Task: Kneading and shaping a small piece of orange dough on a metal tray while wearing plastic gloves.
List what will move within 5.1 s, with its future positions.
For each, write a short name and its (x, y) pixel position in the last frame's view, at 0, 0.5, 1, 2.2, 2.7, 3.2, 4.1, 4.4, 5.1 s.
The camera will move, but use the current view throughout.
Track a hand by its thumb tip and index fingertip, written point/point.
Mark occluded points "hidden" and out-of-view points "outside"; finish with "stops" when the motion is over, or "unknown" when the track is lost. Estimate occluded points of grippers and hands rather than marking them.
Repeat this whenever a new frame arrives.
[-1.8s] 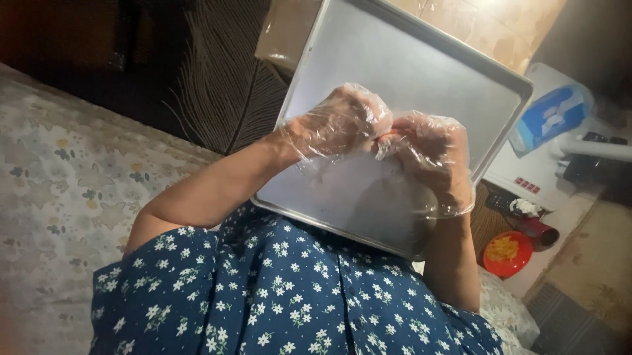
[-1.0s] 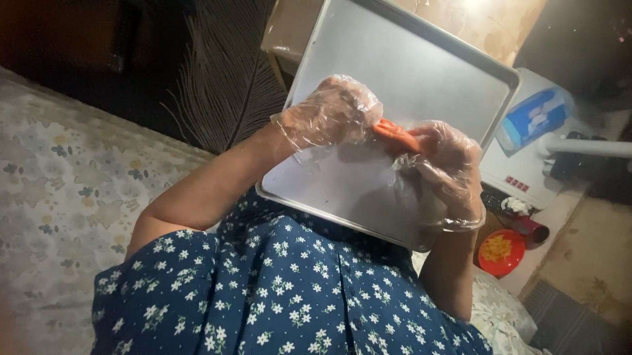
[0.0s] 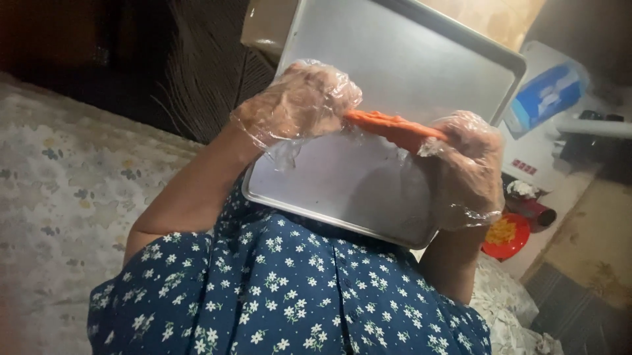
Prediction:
orange dough: (392, 128) (391, 128) (393, 123) (397, 133) (394, 137) (407, 127) (401, 114) (398, 114) (388, 126)
left hand: (349, 111)/(336, 111) (338, 122)/(331, 109) (352, 125)/(345, 90) (379, 118)/(371, 128) (377, 110)/(360, 120) (377, 118)/(383, 48) (361, 116)/(386, 103) (369, 99)/(385, 95) (330, 102)/(347, 91)
right hand: (420, 137)/(416, 142) (421, 146)/(428, 143) (441, 138)/(454, 107) (383, 137)/(395, 138) (381, 155)/(376, 141) (438, 133)/(441, 112) (410, 103)/(410, 111) (380, 115)/(391, 112) (412, 135)/(408, 127)

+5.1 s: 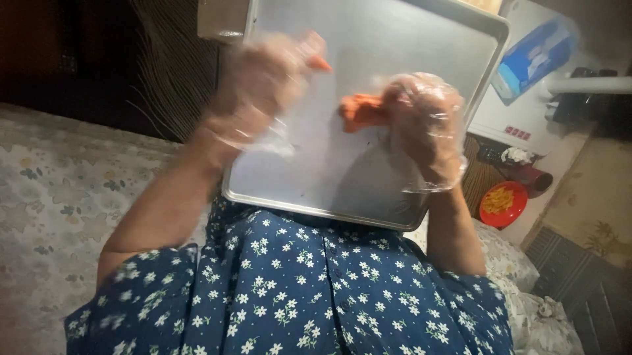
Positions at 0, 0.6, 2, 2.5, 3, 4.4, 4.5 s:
orange dough: (363, 110) (359, 96) (358, 101) (364, 112) (340, 102) (381, 112) (373, 115)
left hand: (301, 91)/(317, 77) (355, 127)/(369, 70) (312, 66)/(332, 79) (320, 92)/(348, 82) (306, 85)/(328, 87) (344, 129)/(352, 70) (369, 171)/(356, 86)
right hand: (386, 119)/(384, 111) (387, 146)/(381, 95) (444, 178)/(394, 102) (386, 129)/(390, 94) (349, 104)/(350, 90) (408, 158)/(416, 115) (387, 157)/(397, 120)

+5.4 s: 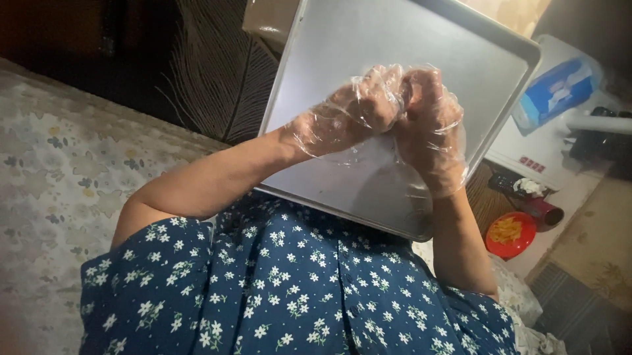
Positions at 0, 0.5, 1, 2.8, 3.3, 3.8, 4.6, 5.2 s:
orange dough: (408, 97) (409, 110) (401, 129) (397, 128) (406, 112) (405, 117) (389, 125) (359, 101)
left hand: (377, 78)/(406, 81) (378, 100)/(402, 94) (377, 132)/(377, 119) (378, 134)/(399, 99) (369, 78)/(406, 93) (384, 94)/(391, 90) (354, 108)/(380, 89) (376, 110)/(387, 87)
right hand: (389, 105)/(407, 86) (424, 156)/(397, 96) (389, 147)/(407, 110) (393, 129)/(408, 109) (403, 116)/(411, 106) (386, 126)/(401, 127) (374, 149)/(393, 94) (351, 113)/(358, 97)

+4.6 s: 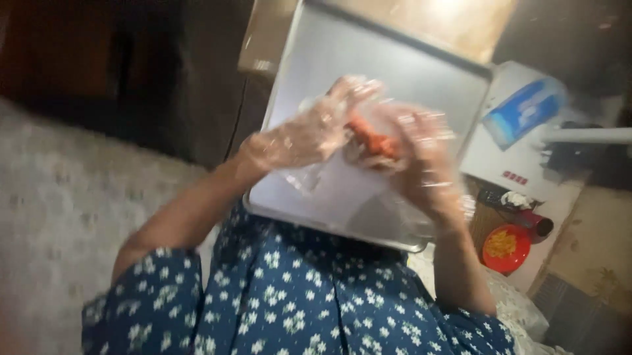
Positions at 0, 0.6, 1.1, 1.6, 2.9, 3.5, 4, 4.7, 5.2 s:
orange dough: (374, 142) (346, 124) (377, 138) (369, 128) (356, 118) (371, 132) (368, 122) (377, 118) (385, 148)
left hand: (342, 129)/(364, 112) (361, 128)/(369, 108) (361, 149)/(367, 130) (339, 155)/(371, 127) (344, 118)/(339, 120) (316, 118)/(335, 105) (372, 144)/(366, 101) (360, 125)/(359, 123) (353, 132)/(363, 140)
right hand: (362, 164)/(374, 115) (340, 136)/(345, 121) (380, 159)/(387, 121) (377, 140)/(375, 137) (366, 120)/(361, 121) (385, 150)/(387, 118) (374, 122)/(366, 108) (378, 118)/(383, 123) (367, 157)/(373, 145)

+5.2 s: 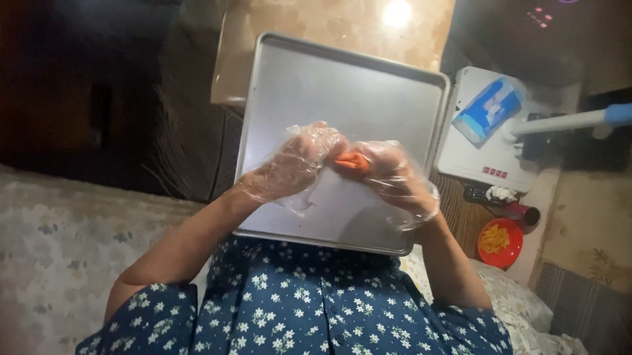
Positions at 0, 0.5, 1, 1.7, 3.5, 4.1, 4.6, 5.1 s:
orange dough: (352, 163) (330, 151) (327, 142) (340, 155) (320, 153) (321, 143) (319, 136) (336, 154)
left hand: (321, 151)/(331, 157) (325, 169)/(316, 125) (320, 154)/(315, 147) (325, 142)/(325, 140) (302, 155)/(303, 123) (324, 146)/(315, 145) (297, 138)/(294, 139) (295, 153)/(309, 163)
right hand: (335, 173)/(339, 161) (336, 177)/(335, 134) (328, 146)/(324, 139) (356, 164)/(340, 144) (333, 172)/(325, 131) (315, 151)/(328, 152) (327, 147)/(321, 126) (357, 168)/(336, 138)

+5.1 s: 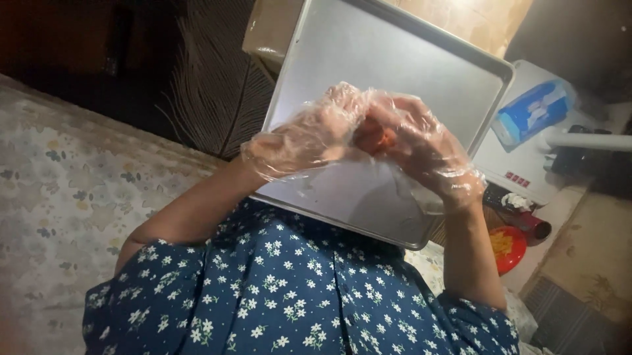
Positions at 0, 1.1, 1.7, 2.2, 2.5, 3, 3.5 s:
orange dough: (374, 136) (383, 126) (376, 119) (370, 120) (368, 121) (361, 97) (377, 111)
left hand: (326, 125)/(341, 139) (344, 101)/(373, 103) (367, 121)/(354, 114) (324, 96)/(361, 109) (331, 130)/(341, 132) (353, 114)/(358, 114) (368, 125)/(362, 115)
right hand: (399, 157)/(380, 119) (377, 134)/(389, 135) (375, 143)/(380, 141) (403, 126)/(396, 124) (366, 141)/(373, 91) (418, 162)/(377, 98) (368, 144)/(378, 131)

